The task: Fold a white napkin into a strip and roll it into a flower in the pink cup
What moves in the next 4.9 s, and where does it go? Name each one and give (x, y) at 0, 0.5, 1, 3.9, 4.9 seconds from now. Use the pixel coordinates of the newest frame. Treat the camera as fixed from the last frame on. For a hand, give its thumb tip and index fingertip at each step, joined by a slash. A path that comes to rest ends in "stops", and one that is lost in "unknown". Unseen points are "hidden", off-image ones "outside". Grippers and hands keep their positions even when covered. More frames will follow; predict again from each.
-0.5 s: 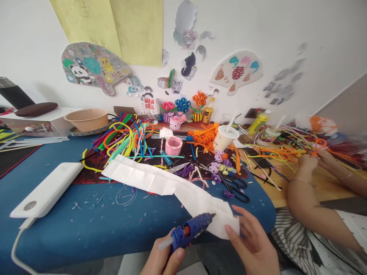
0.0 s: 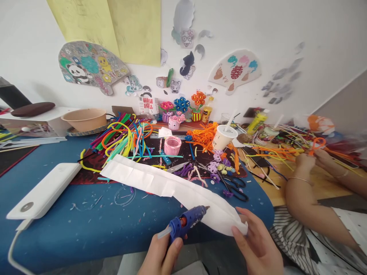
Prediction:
white paper napkin: (178, 190) (179, 191) (179, 190) (188, 192) (177, 185)
blue hot glue gun: hidden (180, 214) (167, 207) (87, 191) (81, 201)
right hand: (236, 226)/(238, 211) (237, 232)/(242, 214) (244, 228)/(251, 213) (247, 202)/(256, 196) (247, 197)/(247, 180)

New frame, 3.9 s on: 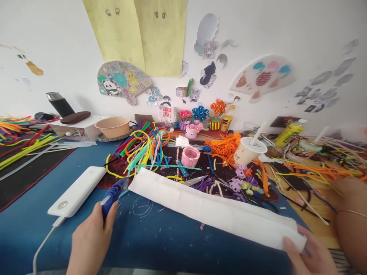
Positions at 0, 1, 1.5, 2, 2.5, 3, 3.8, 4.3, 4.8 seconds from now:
white paper napkin: (206, 209) (194, 199) (198, 199) (202, 199) (200, 201) (198, 204) (200, 205) (205, 210) (204, 209)
blue hot glue gun: (112, 196) (104, 206) stops
left hand: (115, 206)/(109, 213) (260, 206)/(253, 203) (272, 212)/(265, 209) (259, 209)/(257, 208) (269, 223)/(266, 226) (274, 245)/(275, 229) (284, 263)/(280, 238) (155, 173)/(160, 172) (147, 178)/(149, 178)
right hand: (285, 236)/(295, 228) (284, 230)/(282, 205) (278, 225)/(272, 211) (280, 226)/(273, 222) (281, 225)/(282, 233) (280, 223)/(269, 209) (277, 223)/(264, 207) (275, 223)/(266, 212) (274, 221)/(267, 212)

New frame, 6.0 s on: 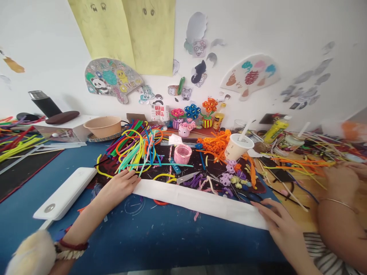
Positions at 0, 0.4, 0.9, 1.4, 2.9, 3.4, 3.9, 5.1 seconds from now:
white paper napkin: (198, 201) (197, 201) (196, 202) (195, 202) (195, 201) (192, 201) (191, 203) (189, 203)
left hand: (132, 181)/(140, 183) (132, 183)/(142, 180) (134, 192)/(156, 181) (135, 193)/(159, 184) (147, 200)/(166, 189) (181, 205)/(188, 189) (180, 201)/(183, 188) (167, 198)/(164, 182)
right hand: (264, 214)/(253, 206) (267, 222)/(250, 204) (262, 233)/(239, 207) (259, 236)/(230, 207) (248, 236)/(228, 207) (200, 210)/(198, 190) (199, 213)/(195, 197) (191, 215)/(188, 196)

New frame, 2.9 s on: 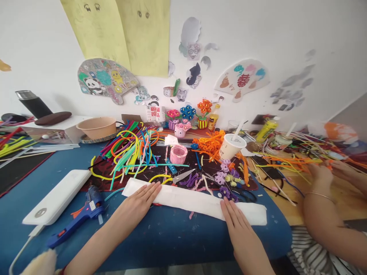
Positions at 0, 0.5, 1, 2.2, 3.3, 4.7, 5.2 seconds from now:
white paper napkin: (191, 200) (188, 200) (187, 202) (185, 202) (189, 202) (174, 231) (170, 213)
left hand: (143, 201)/(162, 189) (177, 204)/(184, 189) (177, 200)/(179, 188) (163, 198)/(161, 182) (139, 183)/(140, 180) (162, 153)/(159, 155) (183, 157)/(180, 159)
right hand: (241, 232)/(223, 205) (196, 208)/(194, 189) (195, 211)/(190, 196) (187, 214)/(184, 195) (238, 201)/(234, 197) unknown

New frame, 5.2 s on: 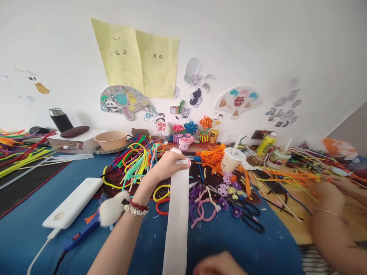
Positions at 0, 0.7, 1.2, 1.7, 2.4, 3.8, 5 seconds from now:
white paper napkin: (178, 218) (180, 197) (183, 192) (184, 193) (183, 196) (185, 195) (188, 195)
left hand: (189, 166)/(186, 168) (187, 157)/(189, 159) (186, 158)/(193, 153) (184, 151)/(189, 147) (186, 155)/(185, 157) (187, 154)/(187, 155) (181, 160)/(188, 155)

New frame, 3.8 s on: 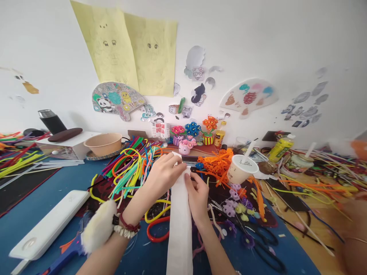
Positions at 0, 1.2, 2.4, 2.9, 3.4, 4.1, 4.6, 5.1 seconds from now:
white paper napkin: (181, 225) (185, 227) (184, 228) (185, 229) (184, 233) (183, 240) (182, 246) (185, 246)
left hand: (185, 168)/(186, 168) (178, 176)/(187, 169) (184, 181)/(189, 178) (184, 182)/(188, 179) (187, 176)/(192, 175) (188, 181)/(190, 180) (186, 195)/(191, 193) (190, 193)/(193, 188)
right hand: (186, 175)/(182, 174) (192, 173)/(187, 175) (186, 176)/(183, 179) (189, 177)/(181, 174) (192, 182)/(184, 177) (184, 193)/(184, 198) (186, 194)/(183, 202) (188, 196)/(184, 201)

